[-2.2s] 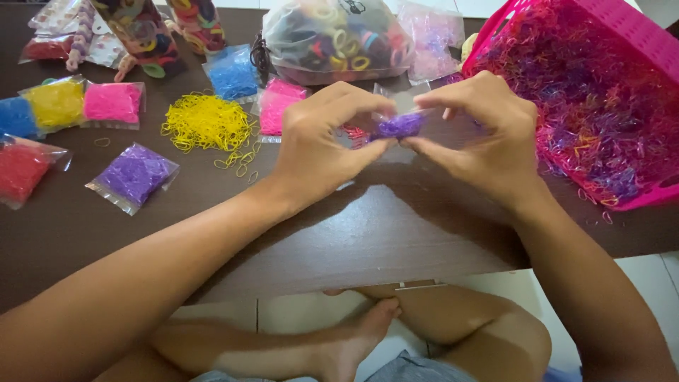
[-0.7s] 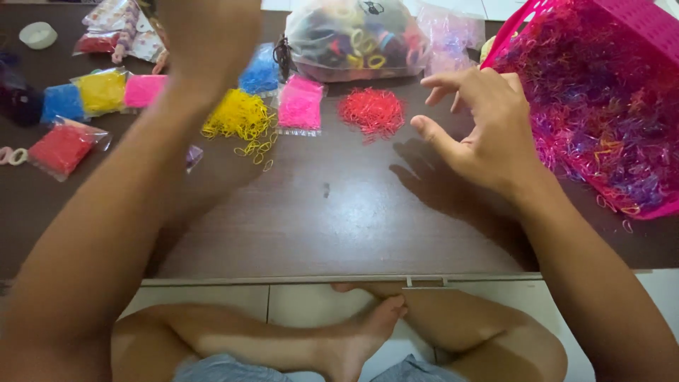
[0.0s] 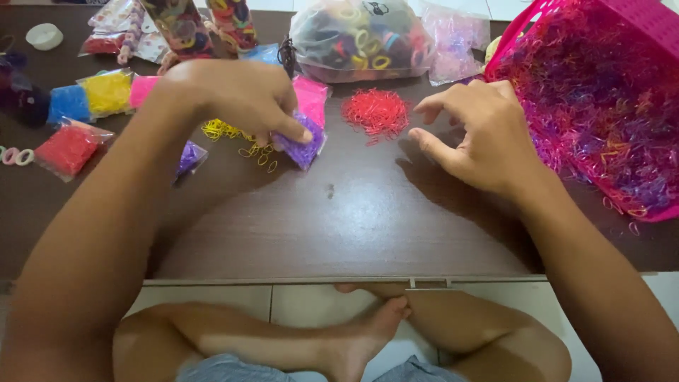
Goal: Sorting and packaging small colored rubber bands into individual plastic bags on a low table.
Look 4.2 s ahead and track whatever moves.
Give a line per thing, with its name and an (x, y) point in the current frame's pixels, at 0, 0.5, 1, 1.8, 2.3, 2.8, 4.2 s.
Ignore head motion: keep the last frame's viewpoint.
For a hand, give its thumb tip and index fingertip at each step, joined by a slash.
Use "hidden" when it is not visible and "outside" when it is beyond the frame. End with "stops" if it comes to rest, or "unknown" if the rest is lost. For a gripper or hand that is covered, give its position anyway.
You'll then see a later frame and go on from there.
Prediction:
small bag of purple rubber bands: (300, 142) (300, 145) (302, 128) (308, 121) stops
small bag of purple rubber bands: (189, 158) (189, 158) (189, 158) (189, 158) (189, 158) (160, 163) (306, 141)
left hand: (301, 139)/(266, 148) (290, 146)/(305, 106) (309, 132)/(321, 103) (302, 114)/(309, 90) (196, 120)/(184, 90) (175, 174)/(143, 132) (297, 146)/(290, 69)

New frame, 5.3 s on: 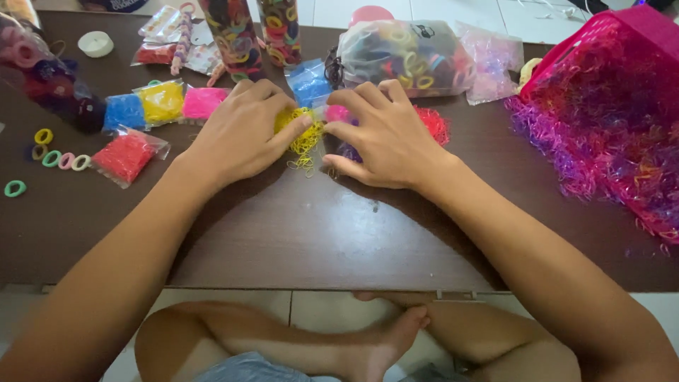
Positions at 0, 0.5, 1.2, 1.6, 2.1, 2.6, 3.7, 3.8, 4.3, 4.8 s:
pile of loose yellow rubber bands: (300, 132) (303, 133) (301, 140) (279, 139) (293, 146) (300, 152) (296, 163) (296, 163) (296, 163) (308, 168)
left hand: (305, 122)/(293, 107) (316, 137)/(310, 99) (310, 130)/(305, 108) (248, 91)/(267, 82) (284, 122)/(289, 109) (303, 144)/(309, 121) (260, 105)/(285, 106) (270, 116)/(294, 112) (284, 125)/(297, 112) (309, 151)/(315, 130)
right hand: (324, 155)/(334, 125) (326, 155)/(336, 116) (327, 154)/(337, 110) (339, 150)/(332, 114) (339, 153)/(334, 119) (341, 151)/(333, 116) (341, 152)/(333, 118) (341, 152)/(334, 119) (341, 152)/(333, 119) (350, 148)/(332, 122)

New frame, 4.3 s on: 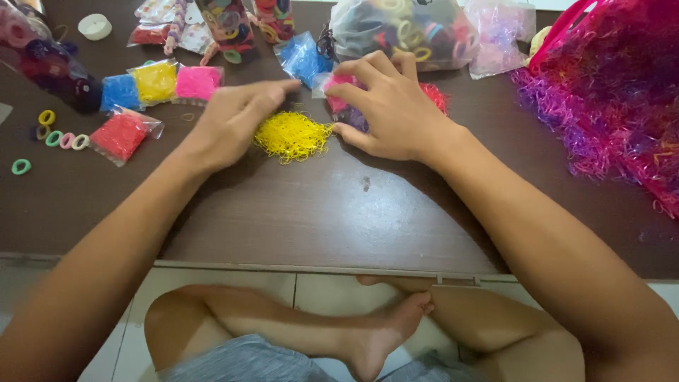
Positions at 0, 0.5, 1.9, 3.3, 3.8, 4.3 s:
small bag of purple rubber bands: (352, 117) (352, 117) hidden (297, 42) (270, 80) (269, 78)
pile of loose yellow rubber bands: (292, 136) (304, 142) (341, 170) (331, 180) stops
left hand: (277, 96)/(293, 85) (302, 123)/(311, 102) (353, 178)/(354, 149) (291, 61)/(286, 26) (264, 81)/(244, 45) (275, 85)/(260, 55)
right hand: (340, 126)/(331, 90) (349, 121)/(330, 94) (342, 101)/(336, 88) (361, 86)/(353, 53) (370, 130)/(359, 81) (378, 129)/(364, 90)

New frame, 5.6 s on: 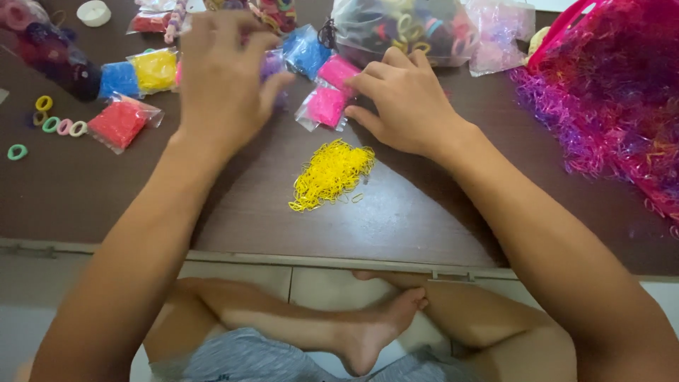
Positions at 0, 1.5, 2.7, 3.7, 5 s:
small bag of pink rubber bands: (325, 107) (324, 93) (328, 90) (326, 106) (326, 106)
left hand: (291, 75)/(275, 46) (310, 100)/(308, 48) (323, 113)/(320, 78) (214, 124)/(193, 96) (339, 225)/(293, 146)
right hand: (353, 109)/(354, 84) (352, 106)/(349, 74) (344, 109)/(355, 101) (350, 100)/(352, 82) (356, 96)/(356, 82)

